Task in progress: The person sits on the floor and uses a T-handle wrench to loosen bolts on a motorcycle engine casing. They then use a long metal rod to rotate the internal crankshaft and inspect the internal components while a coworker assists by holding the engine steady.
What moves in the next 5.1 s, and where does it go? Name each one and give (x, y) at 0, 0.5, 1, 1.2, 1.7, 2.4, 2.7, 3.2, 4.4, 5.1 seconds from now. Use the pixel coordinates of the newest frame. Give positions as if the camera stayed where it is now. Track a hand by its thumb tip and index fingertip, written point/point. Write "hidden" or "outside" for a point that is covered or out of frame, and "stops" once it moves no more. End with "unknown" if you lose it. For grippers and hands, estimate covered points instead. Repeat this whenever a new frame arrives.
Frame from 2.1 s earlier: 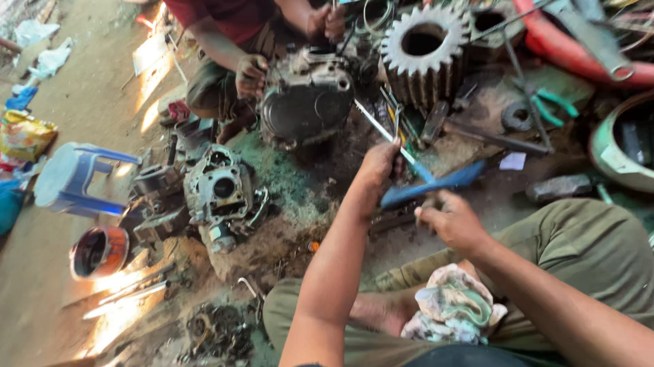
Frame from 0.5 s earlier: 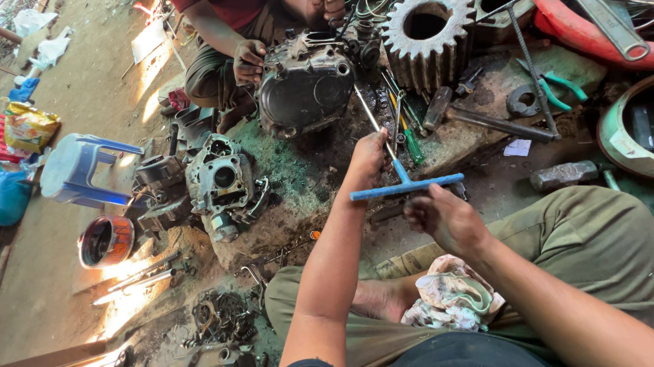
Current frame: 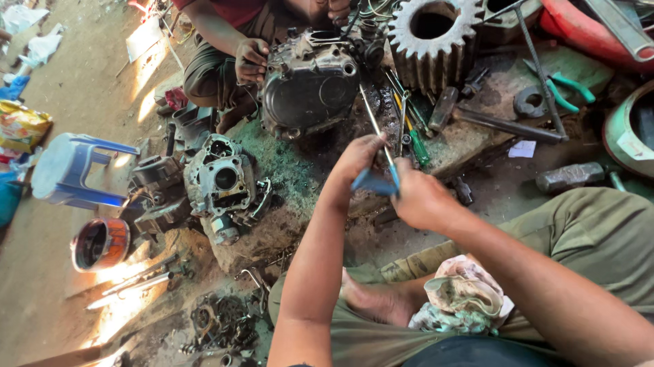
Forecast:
blue T-handle wrench: (389, 163) (408, 156) (397, 151) (401, 154) (401, 158) (409, 159) (411, 162) (408, 167) (413, 178) (481, 150)
left hand: (386, 133)/(388, 147) (402, 131)/(403, 146) (388, 124)/(393, 138) (392, 124)/(396, 138) (385, 123)/(389, 135) (382, 116)/(385, 128) (382, 118)/(386, 131) (382, 118)/(387, 131) (379, 117)/(384, 132) (368, 112)/(362, 102)
right hand: (400, 196)/(403, 172) (394, 252)/(386, 195) (411, 215)/(420, 175) (417, 207)/(419, 158) (398, 230)/(388, 196) (408, 227)/(406, 204) (422, 202)/(428, 175) (416, 230)/(414, 199) (417, 226)/(427, 210) (454, 181)/(447, 159)

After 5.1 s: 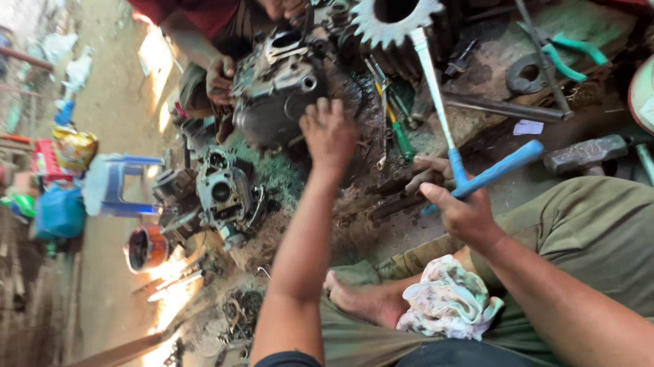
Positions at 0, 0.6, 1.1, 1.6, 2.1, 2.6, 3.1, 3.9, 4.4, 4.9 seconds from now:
blue T-handle wrench: (453, 151) (465, 143) (468, 152) (460, 150) (452, 147) (365, 186) (358, 243) (430, 164) (418, 164) (413, 163)
stained white rag: (448, 300) (448, 300) (448, 300) (448, 300) (442, 286) (398, 210) (329, 197) (390, 302) (403, 299) (442, 319)
small engine bolt: hidden (303, 90) (289, 209) hidden hidden hidden hidden hidden hidden hidden
left hand: (343, 114)/(335, 105) (338, 95)/(334, 85) (287, 215)/(283, 215) (248, 269)/(234, 274) (422, 291)/(426, 281) (384, 209)/(376, 194) (277, 157)/(288, 175) (390, 290)/(361, 271) (412, 320)/(395, 294) (448, 321)/(444, 299)
right hand: (426, 188)/(418, 163) (433, 182)/(427, 164) (435, 188)/(430, 173) unknown

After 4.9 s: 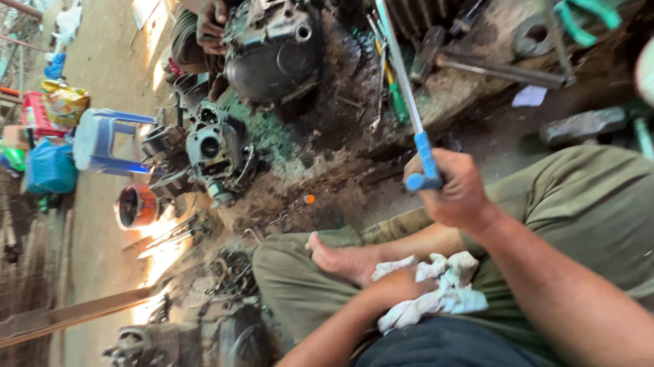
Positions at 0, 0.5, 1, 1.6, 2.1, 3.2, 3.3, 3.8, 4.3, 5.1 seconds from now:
blue T-handle wrench: (419, 131) (398, 150) (391, 139) (386, 136) (379, 130) (368, 146) (373, 142) (447, 122) (484, 69) (487, 71)
dark steel T-handle rod: (559, 36) (559, 36) (559, 36) (559, 36) (559, 36) (559, 36) (559, 36) (559, 36) (559, 36) outside
stained white rag: (431, 291) (413, 268) stops
motorcycle engine casing: (274, 54) (274, 54) (274, 44) (290, 38) (278, 42) (277, 40) (280, 36) stops
left hand: (436, 293)/(435, 272) (335, 134)/(328, 122) (236, 34)/(223, 31) (275, 58)/(262, 59) (267, 77)/(256, 74) (268, 78)/(256, 72) (269, 76)/(255, 68) (270, 77)/(255, 69) (272, 76)/(255, 66) (279, 74)/(258, 62)
right hand: (414, 180)/(414, 182) (402, 194)/(385, 176) (398, 187)/(384, 176) (398, 183)/(385, 173) (392, 175)/(384, 168) (387, 180)/(368, 168) (386, 177)/(370, 166) (465, 154)/(462, 151) (520, 90)/(515, 74) (590, 33)/(592, 37)

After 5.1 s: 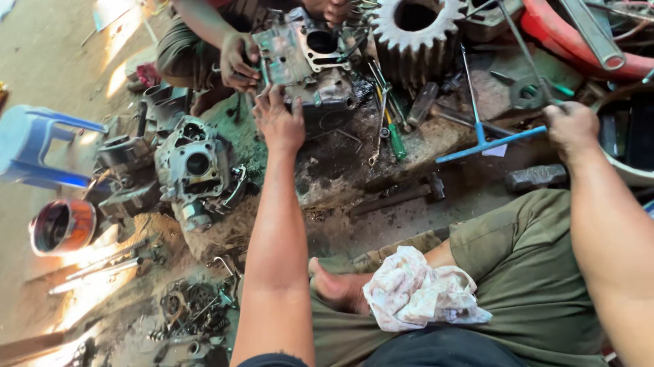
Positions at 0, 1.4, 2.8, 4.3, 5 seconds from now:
dark steel T-handle rod: (523, 49) (588, 168) (383, 143) (394, 159) (388, 158)
motorcycle engine casing: (304, 69) (303, 78) (312, 88) stops
left hand: (299, 102)/(282, 88) (305, 119)/(282, 97) (395, 150)/(400, 158) (407, 189)/(398, 188) (400, 189)/(405, 194)
right hand: (544, 115)/(544, 118) (497, 191)/(488, 189) (404, 206)/(398, 206) (413, 189)/(401, 178) (416, 182)/(409, 175)

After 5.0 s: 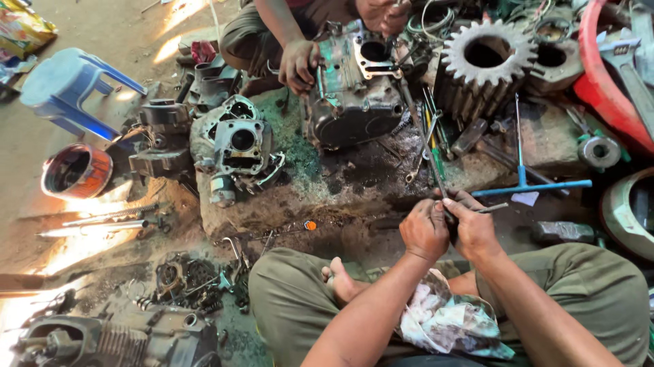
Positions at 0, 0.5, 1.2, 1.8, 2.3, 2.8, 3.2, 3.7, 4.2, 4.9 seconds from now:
dark steel T-handle rod: (434, 168) (393, 170) (439, 163) (499, 185) (502, 186) (490, 182) (489, 182) (485, 189) (482, 185) (471, 182)
left hand: (438, 200)/(438, 208) (442, 205)/(453, 211) (461, 172)/(463, 186) (452, 173)/(454, 187) (452, 169)/(454, 182) (448, 167)/(450, 179) (447, 165)/(450, 177) (439, 164)/(443, 177) (435, 159)/(440, 173) (428, 152)/(435, 166)
right hand: (447, 200)/(440, 192) (431, 207)/(437, 198) (467, 211)/(467, 186) (492, 240)/(479, 215) (458, 262)/(481, 215) (439, 259)/(440, 221) (444, 252)/(441, 221) (440, 249)/(437, 222) (457, 241)/(461, 215) (451, 242)/(458, 213)

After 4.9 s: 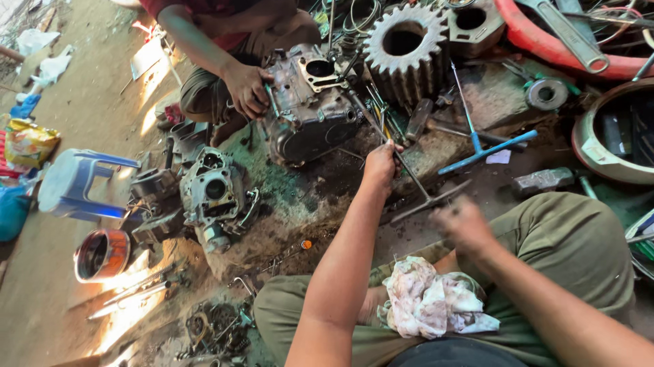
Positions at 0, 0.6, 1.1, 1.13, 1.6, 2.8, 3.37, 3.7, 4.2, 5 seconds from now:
dark steel T-handle rod: (405, 166) (399, 184) (458, 89) (468, 79) (505, 34) (495, 65) stops
motorcycle engine casing: (309, 105) (309, 105) (309, 105) (309, 105) (297, 98) (291, 102) (292, 101) (292, 100) (296, 106) (309, 107)
thick metal ring: (547, 95) (547, 95) (547, 95) (547, 95) (547, 95) (541, 92) (545, 81) hidden hidden hidden
left hand: (390, 140)/(401, 151) (392, 168)/(401, 177) (362, 113)/(356, 111) (355, 105)/(347, 100) (346, 99)/(340, 87) (351, 95)/(338, 92) (350, 98)/(337, 88) (350, 98)/(337, 89) (352, 105)/(341, 94) (357, 90)/(350, 80)
right hand: (428, 221)/(429, 191) (434, 224)/(419, 211) (457, 148)/(451, 139) (470, 139)/(465, 128) (493, 73)/(495, 60) (525, 109)/(540, 91) (541, 83)/(562, 83) (537, 87)/(564, 85) (504, 105)/(517, 103) (463, 132)/(464, 134)

